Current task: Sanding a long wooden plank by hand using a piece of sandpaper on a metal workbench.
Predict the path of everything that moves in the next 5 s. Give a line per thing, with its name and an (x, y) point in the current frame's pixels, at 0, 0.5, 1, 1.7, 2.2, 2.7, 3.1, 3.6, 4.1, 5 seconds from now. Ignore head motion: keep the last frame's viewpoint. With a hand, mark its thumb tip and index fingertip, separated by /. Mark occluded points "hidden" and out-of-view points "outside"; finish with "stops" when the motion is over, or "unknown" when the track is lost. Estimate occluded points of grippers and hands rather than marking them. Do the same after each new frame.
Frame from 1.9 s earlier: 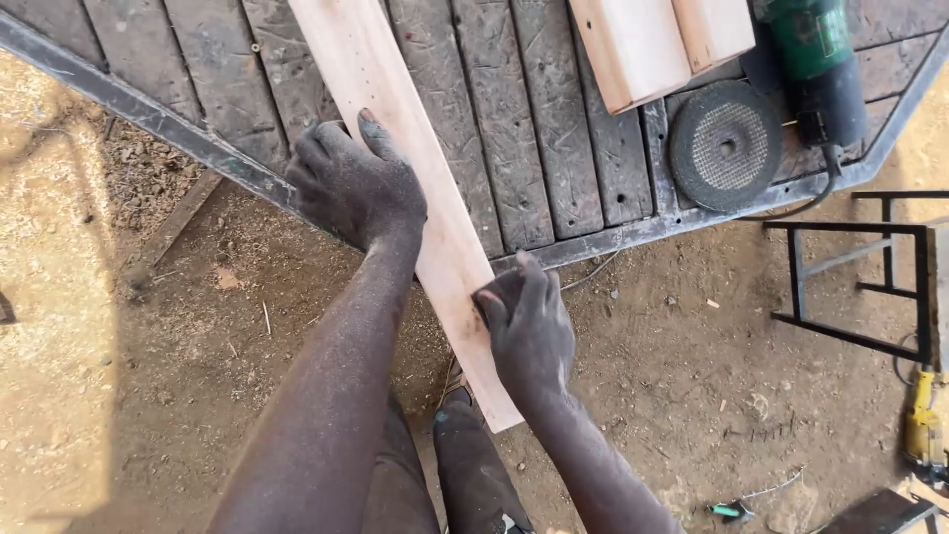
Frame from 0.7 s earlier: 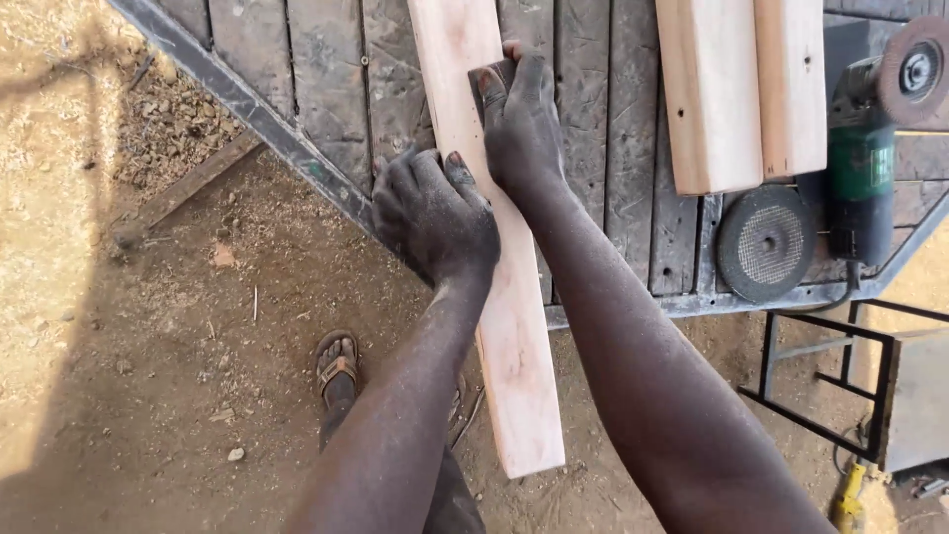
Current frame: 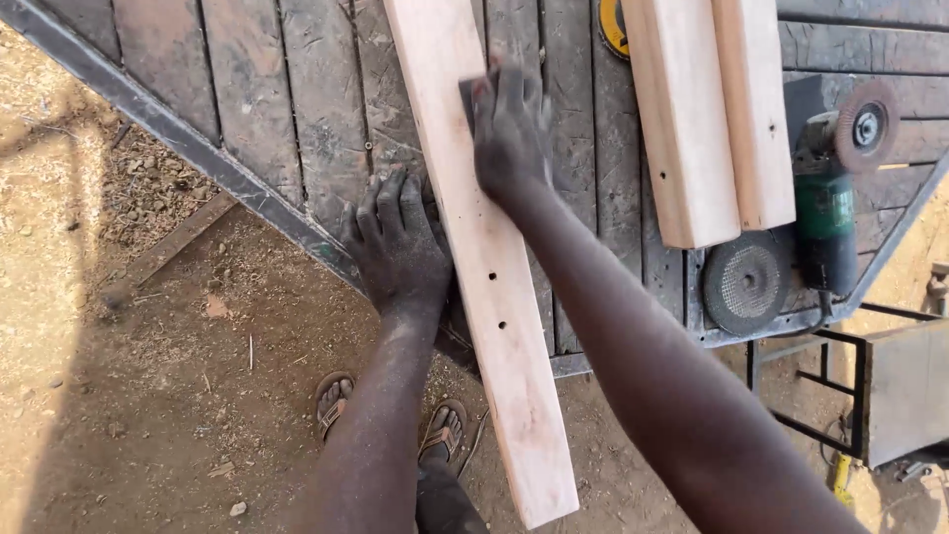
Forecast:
folded dark sandpaper with teal backing: (480, 101) (458, 57) (450, 66) (488, 165) (533, 405) (506, 364) (524, 353) (536, 463) (536, 403) (502, 244)
left hand: (422, 200)/(415, 178) (422, 196)/(416, 171) (422, 203)/(416, 176) (418, 199)/(412, 176) (418, 200)/(412, 176) (402, 179)/(392, 159) (397, 175)/(382, 154) unknown
right hand: (479, 82)/(495, 53) (460, 34)/outside (420, 68)/(435, 71) (460, 158)/(463, 162) (503, 400)/(501, 412) (471, 359)/(471, 368) (489, 335)/(489, 338) (510, 464)/(512, 466) (509, 406)/(510, 409) (468, 238)/(471, 238)

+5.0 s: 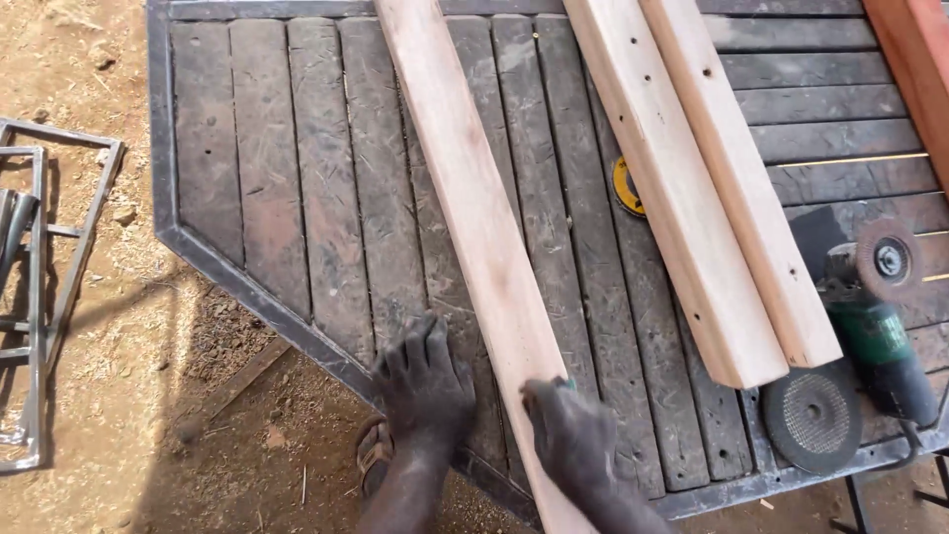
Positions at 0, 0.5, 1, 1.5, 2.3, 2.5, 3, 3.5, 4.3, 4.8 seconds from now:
folded dark sandpaper with teal backing: (558, 389) (546, 275) (473, 107) (469, 80) (478, 139) (480, 155) (446, 112) (448, 89) (469, 173) (451, 136)
left hand: (455, 362)/(437, 329) (447, 253)/(435, 221) (419, 150)/(413, 116) (429, 149)/(421, 117) (428, 150)/(420, 118) (430, 150)/(419, 118) (435, 171)/(416, 123) (417, 146)/(409, 114) (423, 146)/(412, 113) (415, 147)/(410, 112)
right hand: (525, 384)/(528, 384) (519, 271)/(523, 271) (475, 96)/(473, 97) (464, 70)/(463, 69) (415, 10)/(429, 23) (449, 156)/(455, 160) (418, 117)/(421, 118) (422, 88)/(427, 91) (436, 187)/(442, 188) outside/(395, 3)

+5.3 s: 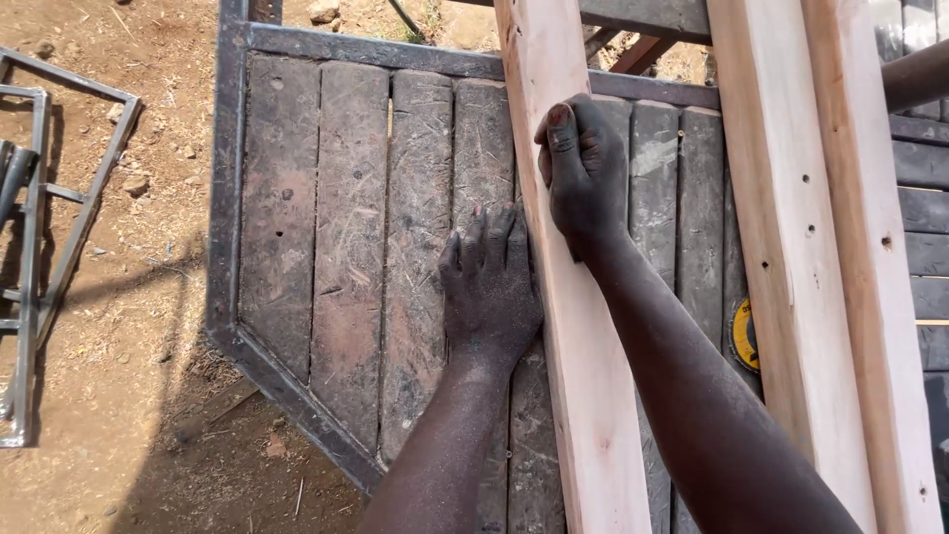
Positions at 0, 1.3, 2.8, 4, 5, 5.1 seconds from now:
long pale wooden plank: (569, 260) (569, 260) (569, 260) (569, 260) (569, 260) (547, 209)
folded dark sandpaper with teal backing: (571, 237) (570, 197) (639, 317) (622, 210) (638, 150) (638, 151)
right hand: (567, 101)/(546, 142) (574, 98)/(544, 130) (669, 262)/(640, 279) (550, 200)/(549, 215) (541, 95)/(565, 99) (509, 86)/(573, 58)

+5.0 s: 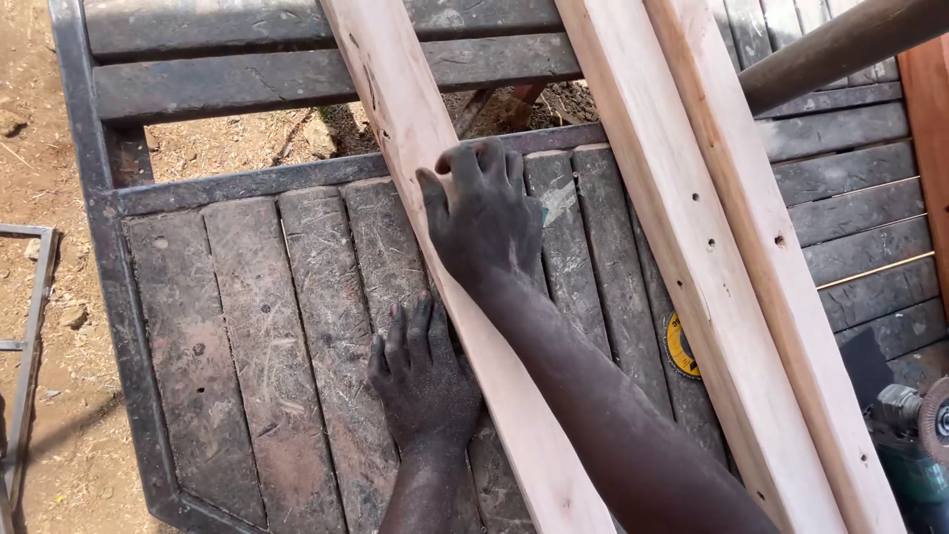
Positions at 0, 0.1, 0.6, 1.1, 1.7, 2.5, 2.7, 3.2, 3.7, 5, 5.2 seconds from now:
long pale wooden plank: (474, 297) (465, 288) (480, 363) (536, 495) (527, 439) stops
folded dark sandpaper with teal backing: (531, 215) (532, 213) (532, 259) (578, 491) (532, 420) (508, 309) (551, 406) (540, 395) (525, 344) (558, 472) (547, 459)
left hand: (444, 340)/(436, 302) (446, 338)/(436, 303) (429, 335)/(419, 305) (439, 331)/(423, 308) (434, 329)/(419, 311) (447, 322)/(421, 305) (440, 323)/(425, 300) (437, 327)/(425, 305) (439, 321)/(428, 300) (435, 334)/(420, 299) (435, 335)/(419, 299)
right hand: (425, 187)/(451, 182) (393, 185)/(448, 143) (404, 248)/(459, 176) (492, 484)/(486, 475) (513, 446)/(508, 463) (464, 324)/(467, 349) (519, 438)/(523, 457) (518, 413)/(512, 435) (538, 349)/(523, 381) (562, 445)/(572, 436) (524, 453)/(533, 454)

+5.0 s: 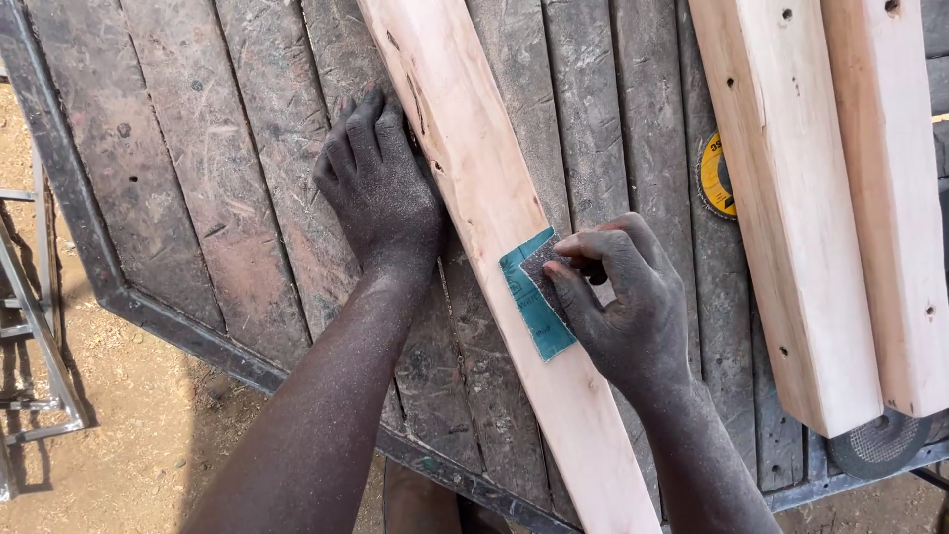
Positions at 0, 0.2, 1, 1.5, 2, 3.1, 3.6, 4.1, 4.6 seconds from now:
folded dark sandpaper with teal backing: (541, 292) (527, 273) (523, 230) (558, 234) (547, 233) (482, 191) (504, 254) (454, 277) (497, 303)
left hand: (412, 144)/(392, 97) (411, 145)/(391, 97) (406, 136)/(394, 106) (409, 135)/(397, 97) (421, 134)/(403, 106) (414, 144)/(385, 99) (398, 127)/(391, 97) (421, 162)/(396, 109) (387, 149)/(379, 112)
right hand: (550, 264)/(562, 252) (501, 265)/(511, 267) (468, 238)/(475, 235) (485, 224)/(494, 223) (493, 231)/(500, 236) (387, 65)/(408, 73) (438, 281)/(454, 288) (414, 227)/(421, 252) (435, 245)/(457, 254)

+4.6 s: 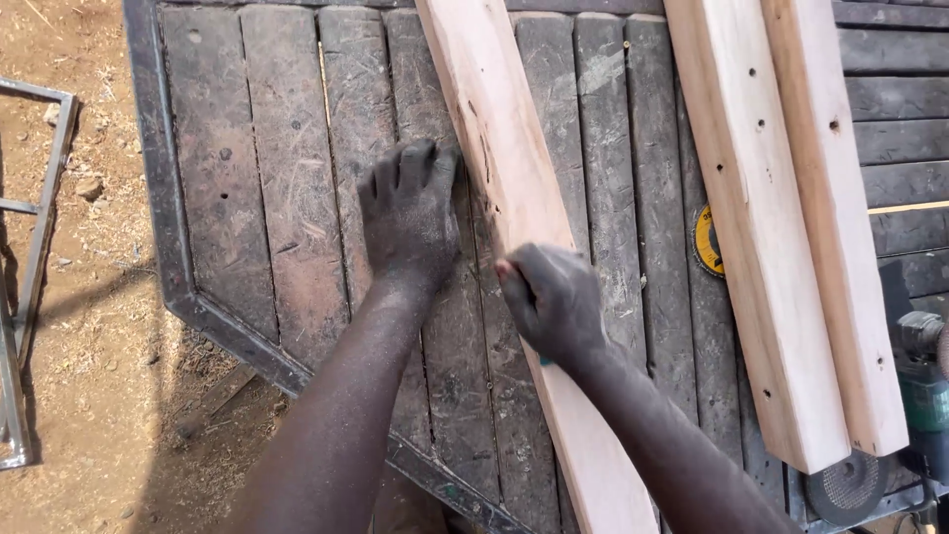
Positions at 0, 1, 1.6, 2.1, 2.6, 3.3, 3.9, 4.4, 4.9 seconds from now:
long pale wooden plank: (541, 274) (541, 274) (518, 214) (494, 183) (528, 287) (544, 290) stops
folded dark sandpaper with teal backing: (546, 319) (502, 49) (579, 146) (512, 219) (575, 354) (645, 373) (609, 369) (617, 341) (567, 331)
left hand: (447, 186)/(447, 155) (451, 175)/(448, 138) (408, 43)/(397, 4) outside (531, 72)/(478, 71) (641, 323)/(628, 291) (565, 318)/(574, 315) (584, 334)/(583, 329) (548, 320)/(535, 327)
right hand: (497, 265)/(510, 276) outside (559, 169)/(580, 134) (476, 250)/(544, 191) (538, 379)/(600, 318) (621, 392)/(665, 327) (640, 385)/(618, 345) (618, 368)/(633, 323) (615, 344)/(632, 297)

